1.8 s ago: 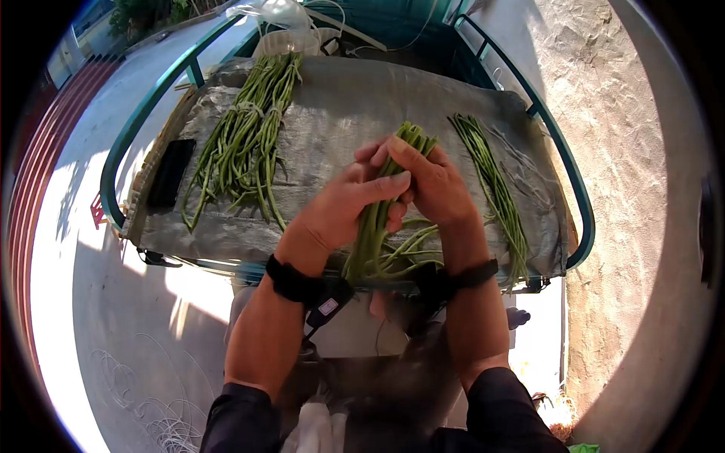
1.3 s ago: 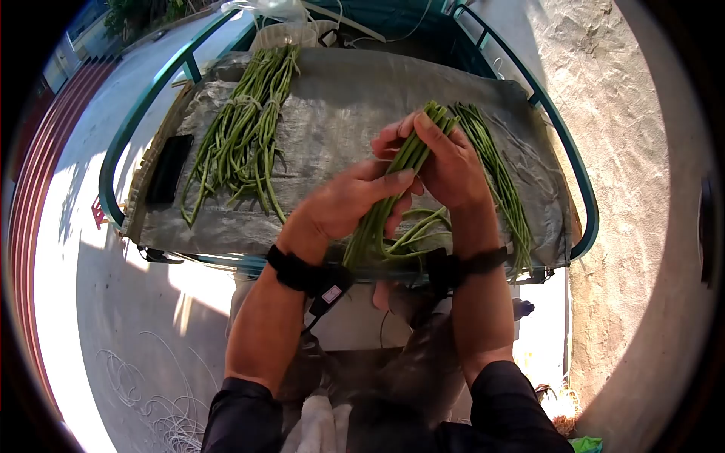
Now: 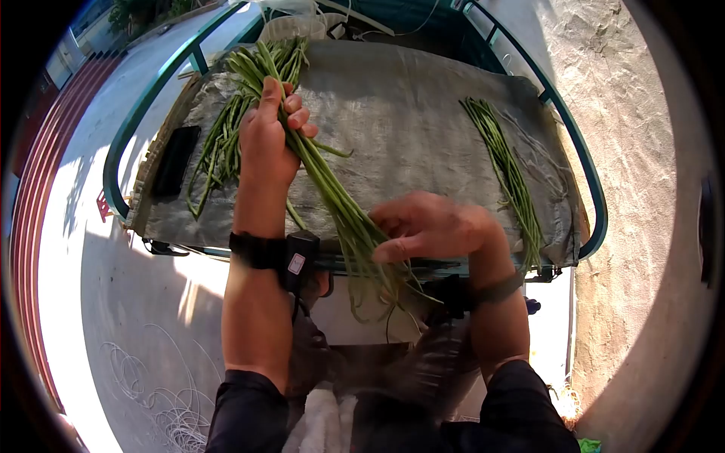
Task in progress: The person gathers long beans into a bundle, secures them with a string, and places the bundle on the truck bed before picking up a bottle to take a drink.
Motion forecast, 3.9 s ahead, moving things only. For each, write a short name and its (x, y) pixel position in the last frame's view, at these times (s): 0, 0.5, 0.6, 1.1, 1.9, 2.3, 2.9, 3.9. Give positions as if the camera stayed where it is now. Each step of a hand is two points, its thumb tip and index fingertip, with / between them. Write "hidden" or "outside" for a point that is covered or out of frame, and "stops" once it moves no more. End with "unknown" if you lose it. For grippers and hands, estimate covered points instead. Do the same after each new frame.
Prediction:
bundle of green long beans: (319, 172) (394, 152) (417, 164) (428, 193) (443, 186) (414, 176) (412, 173) (400, 173)
left hand: (265, 80)/(288, 87) (412, 116)/(416, 145) (436, 142)/(435, 170) (455, 184)/(444, 198) (451, 165)/(457, 181) (432, 140)/(434, 161) (427, 137)/(431, 159) (413, 133)/(419, 157)
right hand: (376, 261)/(376, 238) (459, 121)/(426, 122) (482, 135)/(425, 124) (459, 112)/(452, 136) (464, 117)/(450, 128) (490, 110)/(473, 120) (532, 179)/(529, 177) (568, 154)/(571, 155)

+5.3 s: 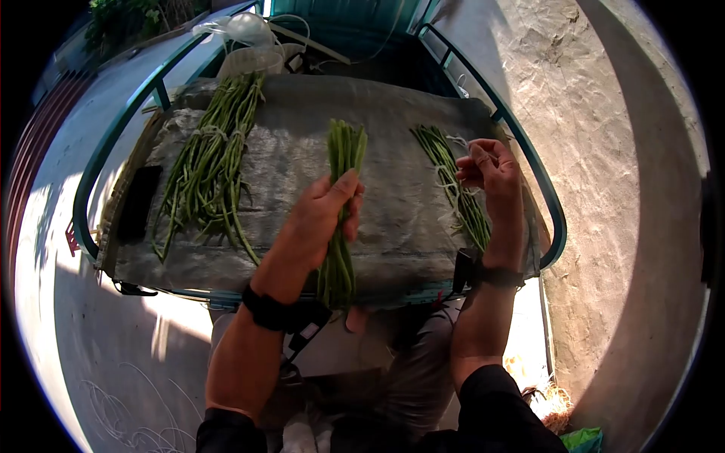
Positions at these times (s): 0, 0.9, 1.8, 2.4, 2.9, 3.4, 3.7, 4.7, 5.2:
bundle of green long beans: (341, 213) (341, 211) (326, 211) (328, 208) (336, 210) (347, 221) (350, 224) (346, 214) (326, 216)
piece of white string: (462, 144) (457, 131) (357, 186) (356, 187) (359, 180) (409, 170) (397, 161) (365, 183) (347, 185)
piece of white string: (450, 187) (416, 189) hidden hidden hidden (413, 195) stops
left hand: (350, 171)/(359, 191) (352, 172)/(359, 191) (333, 168)/(342, 184) (338, 168)/(350, 183) (353, 177)/(356, 194) (375, 199)/(377, 215) (381, 204)/(376, 222) (372, 189)/(372, 208) (341, 185)/(324, 185)
right hand: (473, 148)/(471, 145) (475, 133)/(476, 126) (372, 185)/(371, 180) (370, 183)/(369, 176) (367, 182)/(365, 174) (436, 157)/(424, 148) (439, 146)/(428, 131) (386, 191)/(379, 188) (367, 193)/(362, 192)

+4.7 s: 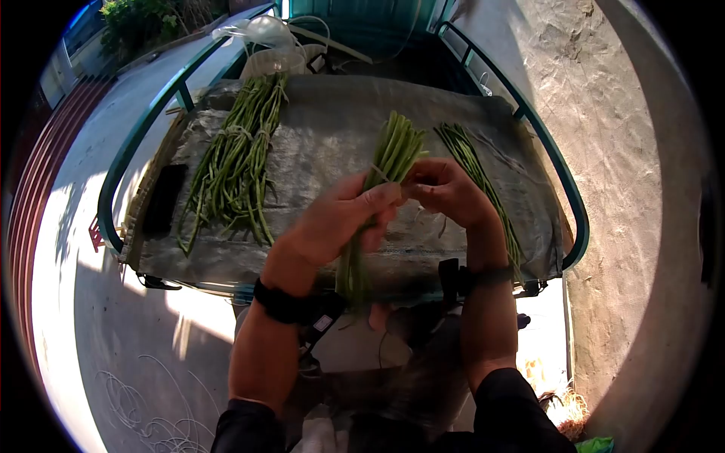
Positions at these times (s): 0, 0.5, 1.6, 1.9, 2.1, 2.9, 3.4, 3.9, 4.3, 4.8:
bundle of green long beans: (368, 210) (350, 212) (346, 242) (345, 235) (344, 235) (345, 231) (339, 215) (342, 230) (341, 229) (353, 237)
piece of white string: (387, 179) (370, 182) (363, 180) (367, 177) (360, 180) (358, 180) (344, 162) (349, 179) (346, 175) (360, 172)
left hand: (393, 185)/(394, 203) (364, 182)/(348, 183) (367, 174)/(363, 185) (357, 184)/(355, 183) (351, 170)/(350, 184) (351, 168)/(344, 165) (341, 149)/(335, 160) (338, 164)/(331, 170) (340, 163)/(333, 173) (357, 182)/(351, 170)
right hand: (409, 187)/(402, 185) (389, 189)/(385, 189) (368, 163)/(355, 151) (381, 173)/(377, 158) (361, 184)/(359, 167) (354, 192)/(363, 168) (332, 219)/(332, 215) (350, 223)/(356, 202) (349, 211)/(355, 188) (360, 179)/(362, 178)

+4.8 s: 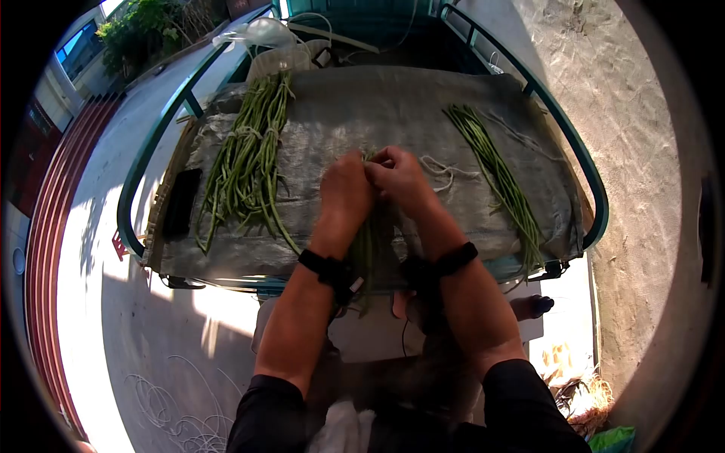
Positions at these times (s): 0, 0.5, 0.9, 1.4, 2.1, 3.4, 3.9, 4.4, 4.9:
piece of white string: (367, 160) (377, 165) (369, 167) (365, 170) (370, 161) (369, 173) stops
left hand: (364, 170)/(358, 158) (368, 172)/(356, 151) (360, 180)/(365, 154) (358, 168)/(353, 138) (374, 163)/(360, 136) (364, 187)/(360, 182) (363, 188)/(360, 184) (353, 168)/(357, 163) (361, 178)/(362, 173)
right hand: (367, 167)/(369, 166) (368, 168)/(369, 169) (372, 173)/(373, 168) (370, 175)/(375, 169) (373, 181)/(367, 175) (368, 173)/(375, 182) (375, 182)/(378, 183) (375, 180)/(375, 173) (375, 177)/(373, 173)

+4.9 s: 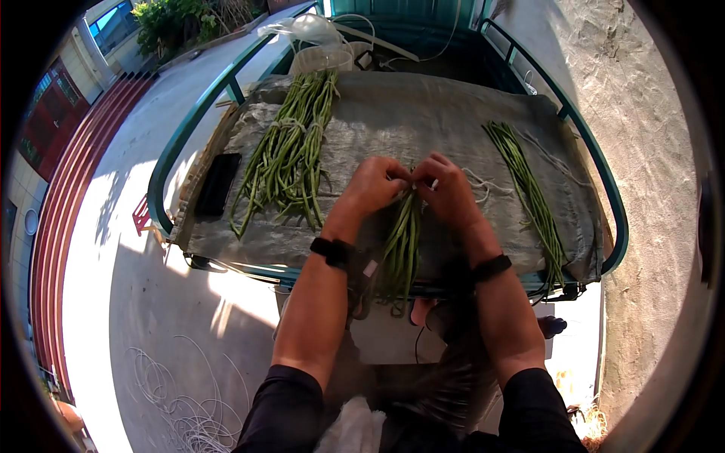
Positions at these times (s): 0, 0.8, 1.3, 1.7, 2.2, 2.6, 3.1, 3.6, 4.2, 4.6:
bundle of green long beans: (406, 232) (403, 229) (399, 222) (406, 213) (450, 189) (484, 193) (488, 206) (449, 187) (463, 188) (469, 188)
piece of white string: (411, 181) (410, 187) (404, 181) (409, 181) (482, 128) (523, 124) (521, 123) (481, 116) (481, 112) (489, 110)
left hand: (404, 183)/(405, 178) (395, 178)/(391, 175) (386, 166)/(385, 163) (395, 156)/(395, 153) (396, 171)/(455, 205) (439, 198)/(474, 229) (457, 238)/(488, 257) (427, 215)/(449, 226) (431, 219)/(459, 227) (438, 225)/(457, 226)
right hand: (419, 183)/(418, 179) (424, 198)/(427, 191) (416, 196)/(420, 200) (397, 192)/(391, 204) (480, 138)/(451, 149) (529, 134)/(507, 135) (532, 136)/(511, 140) (477, 120)/(444, 128) (477, 141)/(453, 122) (489, 146)/(464, 120)

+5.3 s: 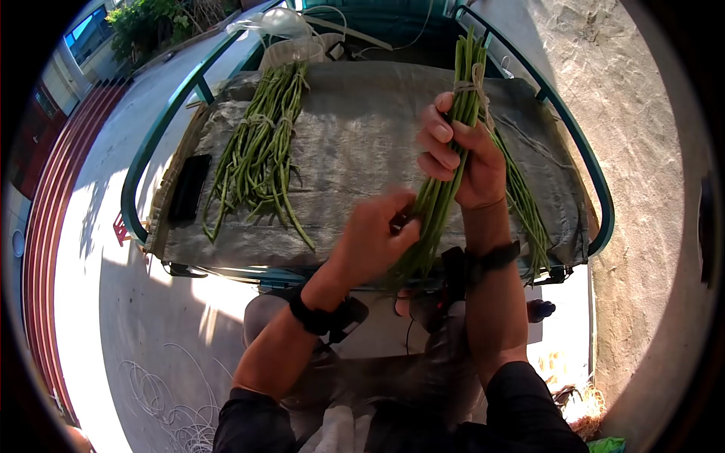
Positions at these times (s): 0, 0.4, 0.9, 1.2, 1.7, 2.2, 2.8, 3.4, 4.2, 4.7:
bundle of green long beans: (447, 168) (440, 168) (432, 183) (421, 184) (384, 184) (367, 207) (366, 209) stops
piece of white string: (472, 87) (471, 84) (461, 92) (445, 94) (413, 104) (388, 136) (378, 136) stops
piece of white string: (463, 172) (463, 172) (463, 172) (463, 172) (463, 172) (463, 172) (457, 162) (418, 184) (398, 199) (432, 179)
left hand: (413, 222)/(419, 207) (413, 207)/(441, 206) (415, 204)/(441, 229) (409, 207)/(427, 229) (386, 197)/(392, 220) (372, 182)/(379, 202) (370, 184)/(380, 204) (363, 181)/(377, 202) (371, 185)/(376, 205) (369, 186)/(375, 206)
right hand: (464, 122)/(442, 101) (450, 103)/(434, 97) (438, 106)/(430, 109) (421, 107)/(416, 111) (390, 136)/(396, 146) (483, 164)/(484, 161) (472, 146)/(471, 143) (427, 178)/(423, 171) (417, 191)/(418, 189) (449, 170)/(455, 168)

